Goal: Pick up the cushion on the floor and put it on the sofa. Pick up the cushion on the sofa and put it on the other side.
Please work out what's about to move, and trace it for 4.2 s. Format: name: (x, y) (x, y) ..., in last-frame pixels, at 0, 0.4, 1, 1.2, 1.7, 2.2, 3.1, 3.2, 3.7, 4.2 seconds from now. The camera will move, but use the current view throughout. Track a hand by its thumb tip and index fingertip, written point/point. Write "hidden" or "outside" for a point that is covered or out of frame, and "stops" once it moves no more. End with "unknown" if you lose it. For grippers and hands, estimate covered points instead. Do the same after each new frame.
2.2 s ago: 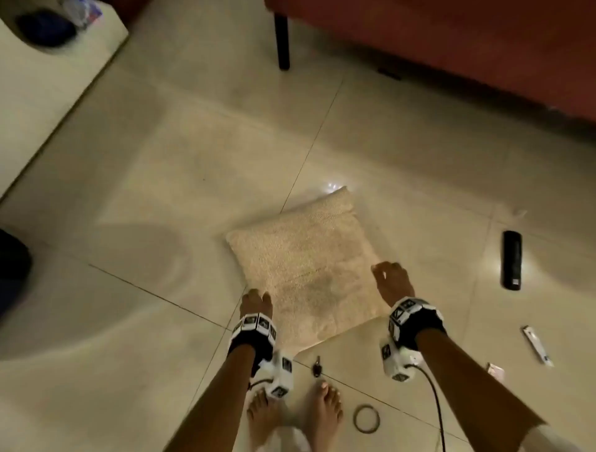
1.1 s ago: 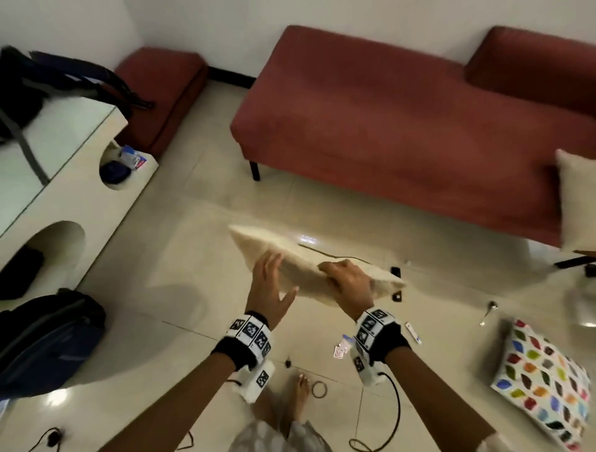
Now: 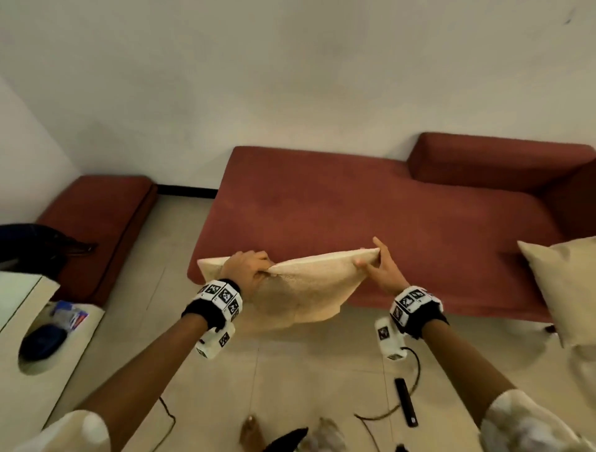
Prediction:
beige cushion: (293, 289) (321, 208) (313, 156) (314, 164) (292, 133) (287, 134) (272, 125) (271, 124) (276, 127) (276, 127)
left hand: (274, 274)/(275, 272) (302, 154)/(306, 157) (283, 117)/(267, 110) (276, 143)/(264, 140) (253, 112)/(253, 115) (248, 120)/(248, 120) (286, 118)/(277, 104) (286, 118)/(278, 105) (325, 189)/(326, 193) (429, 277)/(423, 283)
right hand: (356, 264)/(367, 242) (370, 160)/(369, 168) (343, 116)/(342, 121) (343, 125)/(342, 124) (324, 104)/(325, 99) (314, 119)/(314, 114) (313, 87)/(316, 88) (313, 88)/(315, 88) (363, 198)/(357, 201) (469, 315)/(462, 316)

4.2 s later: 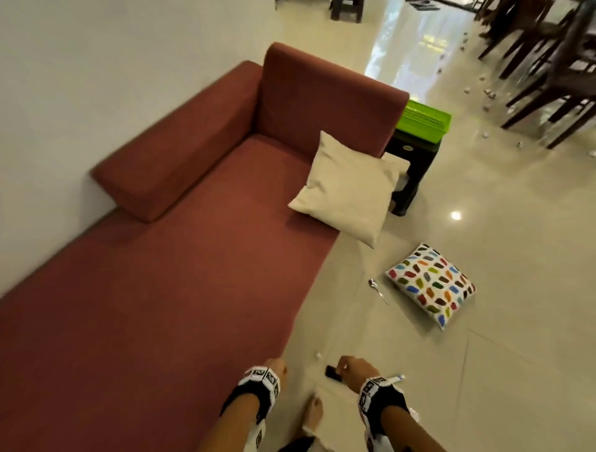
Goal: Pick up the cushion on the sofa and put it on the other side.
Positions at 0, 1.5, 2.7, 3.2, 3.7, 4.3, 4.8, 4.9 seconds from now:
beige cushion: (348, 188) (344, 169) (234, 153) (156, 151) (122, 153) (124, 159) (124, 165) (118, 164)
left hand: (282, 373)/(282, 376) (312, 199)/(300, 203) (205, 194)/(185, 193) (102, 206)/(101, 209) (71, 206)/(57, 209) (62, 210)/(56, 217) (111, 245)/(109, 244) (100, 244)/(102, 243)
right hand: (342, 371)/(338, 373) (332, 134)/(332, 140) (261, 129)/(253, 129) (188, 122)/(182, 122) (164, 114)/(161, 119) (179, 133)/(176, 131) (191, 174)/(194, 178) (189, 178)/(190, 180)

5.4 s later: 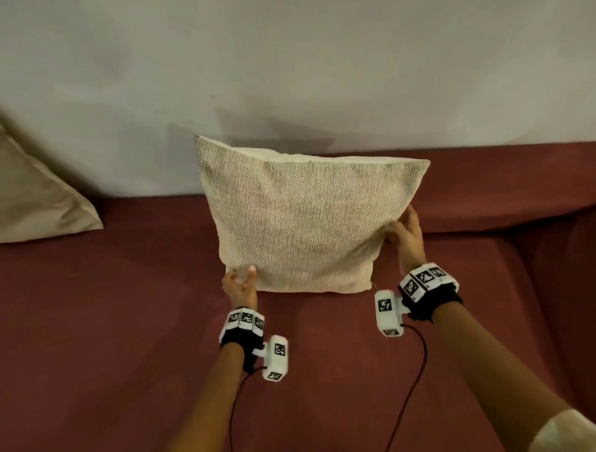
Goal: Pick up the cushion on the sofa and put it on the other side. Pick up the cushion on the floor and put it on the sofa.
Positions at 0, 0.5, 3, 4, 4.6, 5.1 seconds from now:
beige cushion: (300, 220) (293, 216) (305, 235) stops
left hand: (254, 261)/(242, 269) (297, 285)/(281, 285) outside outside outside/(588, 346) outside
right hand: (386, 223)/(395, 204) (399, 226)/(402, 218) outside outside outside outside

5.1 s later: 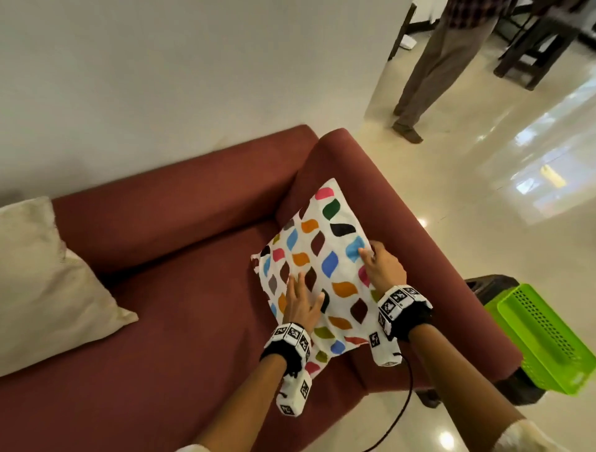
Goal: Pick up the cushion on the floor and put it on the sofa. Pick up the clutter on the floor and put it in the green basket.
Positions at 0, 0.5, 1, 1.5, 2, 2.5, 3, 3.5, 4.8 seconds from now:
white cushion with colorful leaf pattern: (319, 275) (331, 255) (326, 265) (341, 271) (337, 273) (347, 300) stops
green plastic basket: (542, 337) (542, 337) (542, 337) (542, 337) (542, 337) (542, 337) (542, 337) (525, 332) outside
left hand: (321, 292)/(299, 271) (337, 298)/(308, 274) (334, 309)/(304, 276) (340, 309)/(320, 276) (345, 343)/(328, 307) outside/(393, 450) (539, 403)/(530, 404) (485, 333)/(485, 339) outside
right hand: (360, 248)/(366, 250) (367, 239)/(383, 233) (362, 258)/(360, 257) (354, 305)/(345, 278) (367, 322)/(358, 291) outside (572, 424)/(558, 418) (570, 383)/(567, 385) outside

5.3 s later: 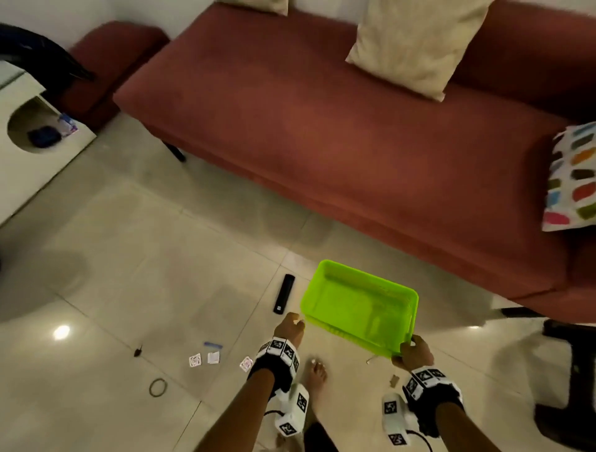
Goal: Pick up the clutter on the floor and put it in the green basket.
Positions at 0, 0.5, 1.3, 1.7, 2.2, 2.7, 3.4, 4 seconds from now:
green plastic basket: (360, 308) (340, 303) (336, 301) stops
black remote control: (284, 294) (284, 294) (286, 286) (277, 280) (322, 291) (335, 295) stops
metal spoon: (372, 359) (372, 359) (372, 359) (372, 359) (372, 359) (372, 359) (390, 344) (298, 337)
left hand: (300, 324)/(298, 320) (279, 321)/(281, 320) (288, 295)/(276, 289) (282, 289)/(272, 285) (314, 300)/(316, 290) (330, 300)/(336, 292) (355, 354)/(361, 355) (288, 347)/(273, 342)
right hand: (398, 352)/(404, 342) (357, 330)/(363, 326) (294, 261)/(290, 257) (279, 255)/(278, 255) (343, 304)/(338, 298) (346, 307)/(343, 304) (381, 347)/(383, 354) (299, 346)/(301, 334)

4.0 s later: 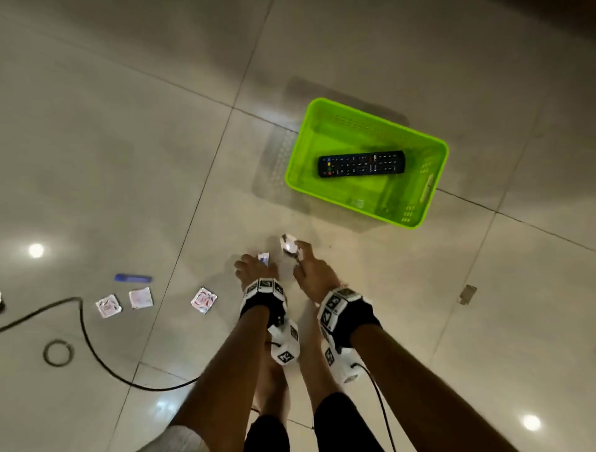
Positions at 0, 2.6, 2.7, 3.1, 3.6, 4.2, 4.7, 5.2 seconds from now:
metal spoon: (292, 248) hidden hidden (305, 212) hidden hidden hidden hidden
small white tube: (264, 260) (336, 161) (332, 163) (330, 167) (330, 167) (330, 167) (330, 167) hidden
pink and white sachet: (108, 306) (108, 306) (108, 306) (108, 306) (108, 306) (112, 299) (67, 328) hidden
pink and white sachet: (141, 298) (141, 298) (141, 298) (141, 298) (141, 298) (138, 298) (93, 301) hidden
small blue stick: (133, 278) (133, 278) (133, 278) (133, 278) (123, 279) (138, 291) (89, 296) (23, 316)
left hand: (274, 264)/(247, 259) (322, 163)/(326, 177) (316, 172)/(321, 178) (169, 306)/(183, 298) (98, 332)/(109, 320) (114, 311)/(101, 298) (75, 323)/(66, 336) (34, 370)/(41, 368)

